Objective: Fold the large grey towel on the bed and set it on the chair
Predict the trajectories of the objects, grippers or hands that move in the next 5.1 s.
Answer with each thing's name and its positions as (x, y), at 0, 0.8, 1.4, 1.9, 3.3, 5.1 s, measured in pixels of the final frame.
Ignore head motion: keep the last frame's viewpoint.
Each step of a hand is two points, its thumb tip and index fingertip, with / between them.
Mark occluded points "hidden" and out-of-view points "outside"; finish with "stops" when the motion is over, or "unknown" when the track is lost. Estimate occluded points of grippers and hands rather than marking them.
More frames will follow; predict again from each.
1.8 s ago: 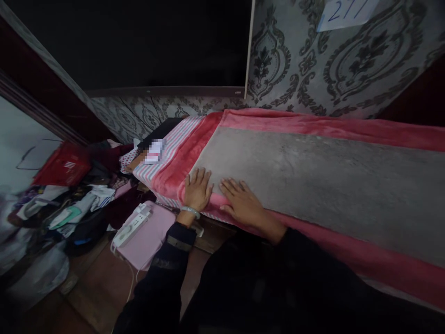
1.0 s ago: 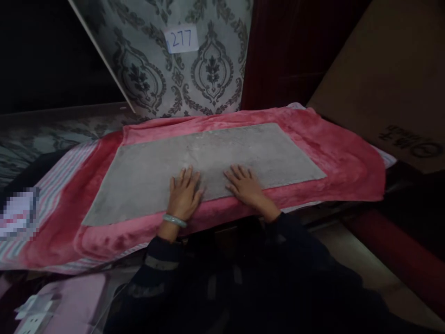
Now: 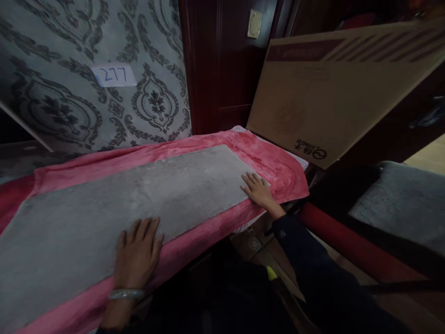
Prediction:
left hand: (158, 236)/(158, 219) (159, 238)/(158, 223) (162, 193)/(158, 182) (163, 198)/(158, 186) (127, 194)/(124, 184) outside

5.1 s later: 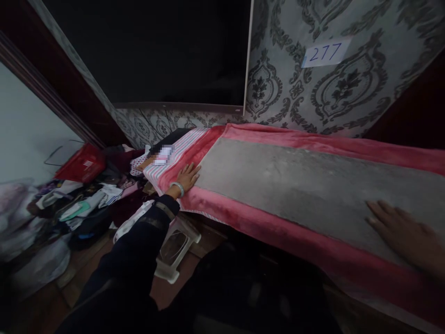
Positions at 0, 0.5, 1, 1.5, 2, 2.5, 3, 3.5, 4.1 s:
large grey towel: (306, 188) (299, 193) (307, 196) (314, 190) (309, 184) (312, 181) (336, 192) (327, 192) (335, 193)
left hand: (198, 176)/(199, 167) (187, 185)/(189, 188) (194, 180)/(191, 184) (195, 171)/(191, 178) (196, 171)/(189, 175) (208, 153)/(208, 151) (302, 201)/(307, 203) (297, 206)/(306, 205) (326, 212)/(325, 214)

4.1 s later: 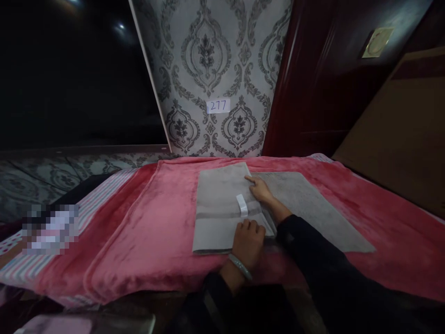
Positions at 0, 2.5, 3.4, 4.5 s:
right hand: (250, 189)/(242, 178) (248, 178)/(250, 171) (233, 184)/(236, 176) (250, 214)/(246, 200)

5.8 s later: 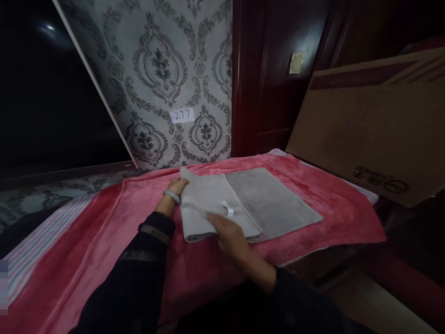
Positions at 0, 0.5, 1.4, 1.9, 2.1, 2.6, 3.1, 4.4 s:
large grey towel: (240, 202) (207, 228) (211, 229) (211, 229) (211, 229) (211, 229) (211, 229) (201, 231)
left hand: (192, 181)/(191, 179) (147, 214)/(145, 211) (150, 204)/(148, 203) (196, 204)/(197, 194) (199, 202)/(199, 193) (199, 199)/(198, 190) (191, 229)/(193, 223) (200, 266)/(199, 242)
right hand: (221, 234)/(203, 215) (154, 286)/(145, 267) (158, 305)/(154, 279) (181, 272)/(180, 243) (180, 274)/(179, 243) (183, 276)/(180, 244) (202, 267)/(199, 244) (258, 220)/(253, 206)

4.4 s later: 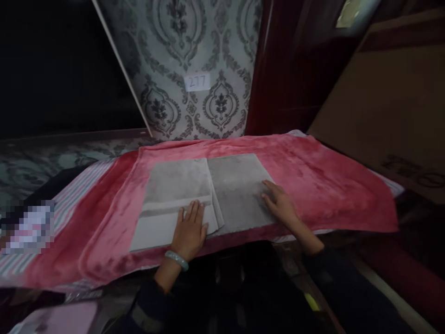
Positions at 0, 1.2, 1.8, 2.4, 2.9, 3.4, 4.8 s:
large grey towel: (207, 197) (187, 200) (186, 203) (190, 200) (185, 204) stops
left hand: (205, 224)/(204, 206) (177, 199)/(176, 187) (168, 202)/(169, 195) (167, 210)/(161, 186) (188, 210)/(189, 195) (191, 178)/(193, 169) (177, 171)/(172, 165)
right hand: (262, 194)/(260, 182) (203, 163)/(198, 161) (200, 186)/(196, 181) (198, 211)/(197, 196) (190, 223)/(188, 206) (195, 199)/(192, 184) (195, 173)/(199, 164)

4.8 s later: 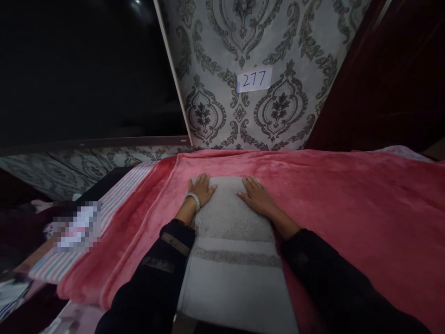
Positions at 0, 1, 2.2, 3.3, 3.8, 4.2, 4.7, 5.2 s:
left hand: (215, 186)/(208, 175) (229, 267)/(224, 233) (225, 283)/(218, 248) (211, 295)/(210, 261) (210, 287)/(206, 252) (206, 284)/(205, 251) (236, 291)/(240, 258) (282, 330)/(279, 276)
right hand: (237, 192)/(241, 180) (215, 220)/(206, 206) (199, 210)/(195, 196) (191, 206)/(187, 195) (187, 195)/(184, 187) (189, 188)/(187, 179) (231, 219)/(221, 204) (239, 183)/(233, 176)

